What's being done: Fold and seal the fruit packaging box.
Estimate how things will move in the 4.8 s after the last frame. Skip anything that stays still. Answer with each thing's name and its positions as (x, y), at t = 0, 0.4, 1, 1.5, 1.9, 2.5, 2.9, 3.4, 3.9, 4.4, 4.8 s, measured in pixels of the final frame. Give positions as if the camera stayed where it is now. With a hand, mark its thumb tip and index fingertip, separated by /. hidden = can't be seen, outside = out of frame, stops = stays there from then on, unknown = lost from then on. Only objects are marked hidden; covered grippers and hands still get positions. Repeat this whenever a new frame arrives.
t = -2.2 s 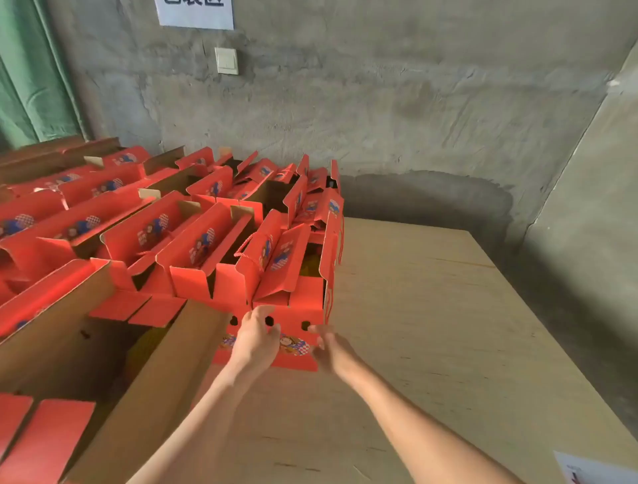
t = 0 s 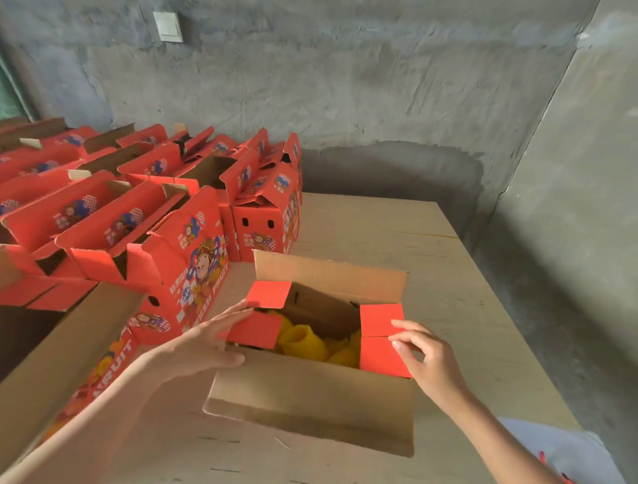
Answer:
right hand: (401, 343)/(391, 343) (395, 376)/(388, 351) (401, 328)/(393, 327) (398, 330)/(389, 331) (392, 329)/(414, 293) (381, 341)/(385, 302) (381, 321)/(374, 300) (380, 320)/(372, 298) (379, 319)/(371, 299) (376, 324)/(360, 306) (378, 326)/(371, 310)

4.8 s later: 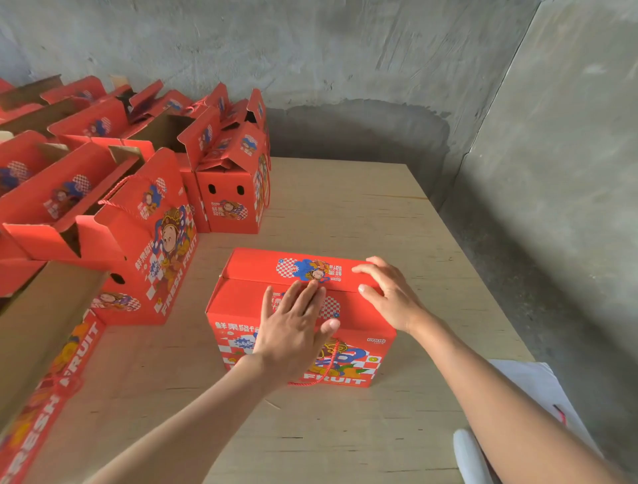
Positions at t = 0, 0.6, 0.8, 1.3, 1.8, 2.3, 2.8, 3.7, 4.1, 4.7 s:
red fruit gift box: (302, 319) (334, 326) (332, 328) (333, 327) (337, 339) (335, 339) (357, 310) (387, 273) (393, 254) (403, 187)
left hand: (337, 317)/(322, 281) (325, 278)/(339, 264) (327, 288)/(327, 262) (280, 310)/(284, 363) (304, 242)/(311, 246) (307, 307)/(302, 287) (331, 295)/(309, 250) (368, 289)/(367, 268) (363, 301)/(367, 284) (370, 216)/(380, 189)
right hand: (361, 286)/(354, 271) (346, 338)/(366, 309) (368, 330)/(377, 321) (367, 284)/(363, 286) (323, 244)/(313, 250) (335, 205)/(332, 212) (349, 144)/(350, 158) (396, 270)/(406, 246) (391, 311)/(378, 271) (386, 243)/(388, 204)

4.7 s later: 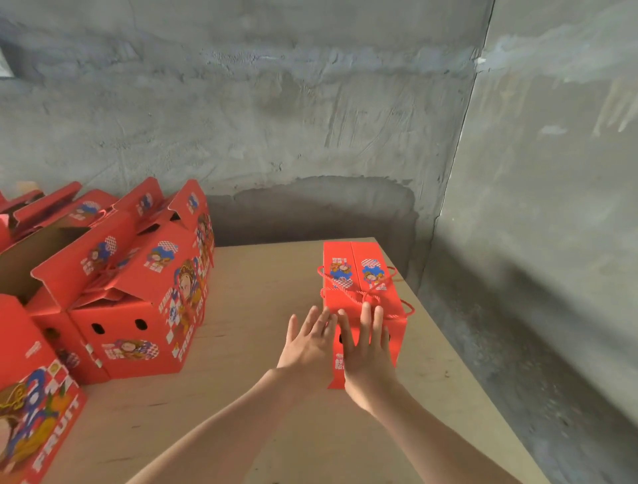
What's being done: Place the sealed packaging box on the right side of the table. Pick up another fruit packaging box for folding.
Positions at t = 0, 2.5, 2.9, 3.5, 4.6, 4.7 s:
red fruit gift box: (361, 304) (361, 275) stops
red fruit gift box: (150, 299) outside outside outside outside outside
left hand: (322, 349)/(331, 305) (33, 446)/(86, 462) unknown
right hand: (352, 383)/(348, 321) outside unknown

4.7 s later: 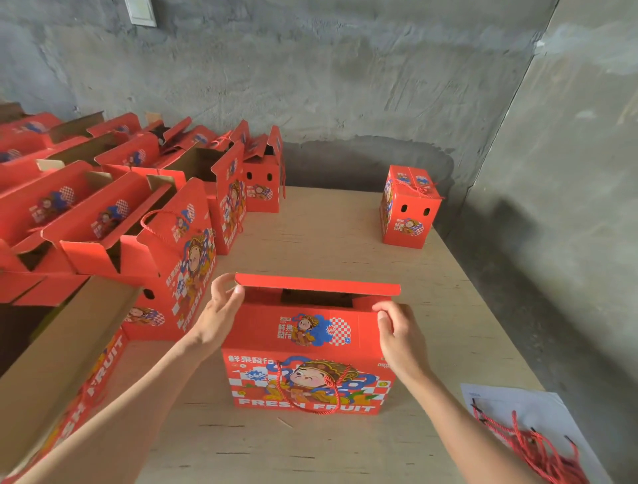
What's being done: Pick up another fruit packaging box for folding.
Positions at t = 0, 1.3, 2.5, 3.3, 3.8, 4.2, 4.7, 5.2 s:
red fruit gift box: (312, 347) (314, 347) (313, 347) (314, 346) (313, 345) (312, 345) (326, 340) (329, 346)
left hand: (243, 286)/(238, 272) (261, 316)/(244, 282) (281, 306)/(278, 271) (316, 306)/(297, 276) (307, 299)/(299, 271) (321, 318)/(322, 291) (327, 334)/(323, 301) (282, 317)/(270, 360)
right hand: (383, 312)/(375, 308) (373, 328)/(372, 300) (372, 306)/(362, 290) (371, 310)/(361, 291) (370, 314)/(358, 294) (367, 308)/(352, 295) (372, 332)/(377, 309) (388, 369)/(376, 396)

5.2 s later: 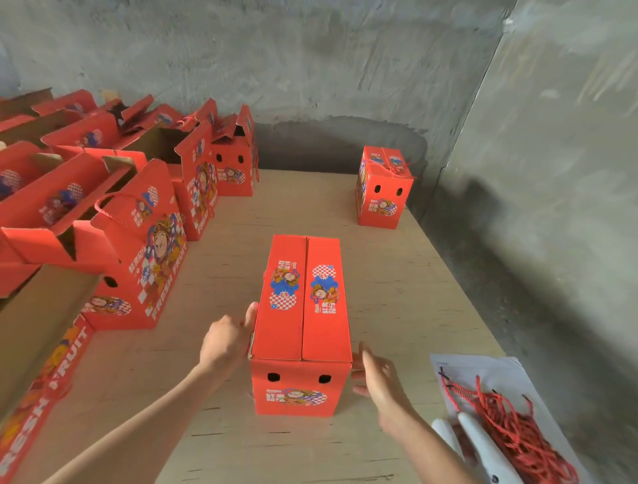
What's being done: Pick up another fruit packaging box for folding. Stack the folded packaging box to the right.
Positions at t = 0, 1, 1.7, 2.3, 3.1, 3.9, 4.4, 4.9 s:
red fruit gift box: (301, 324) (303, 330) (343, 285) (345, 276) (346, 212) (347, 180) (345, 185) (345, 185)
red fruit gift box: (124, 244) (124, 244) (124, 244) (124, 244) (124, 244) (124, 244) (124, 244) (142, 245)
left hand: (253, 299)/(241, 342) (253, 262)/(254, 272) (306, 235)/(308, 230) (323, 289)/(328, 271) (326, 242)/(329, 210) (210, 190)/(204, 168) (73, 212)/(66, 191) (25, 267)/(33, 236)
right hand: (358, 344)/(347, 369) (305, 226)/(297, 232) (343, 94)/(343, 102) (357, 260)/(363, 256) (331, 244)/(335, 209) (343, 194)/(340, 168) (193, 269)/(186, 254) (121, 277)/(134, 270)

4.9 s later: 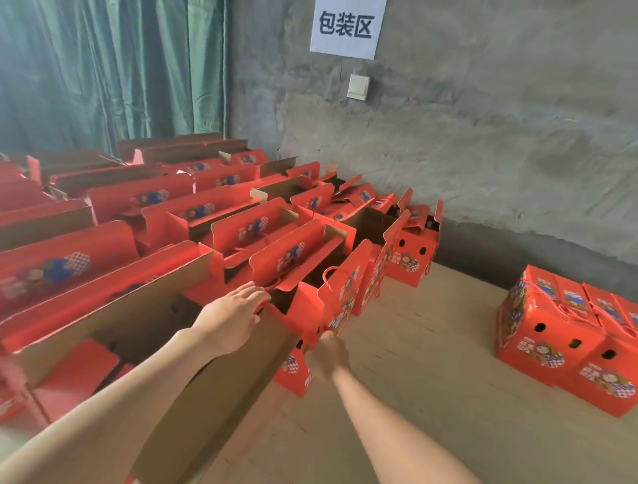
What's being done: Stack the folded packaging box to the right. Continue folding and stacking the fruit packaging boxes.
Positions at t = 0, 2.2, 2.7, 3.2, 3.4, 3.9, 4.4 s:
red fruit gift box: (317, 304) hidden hidden outside stops

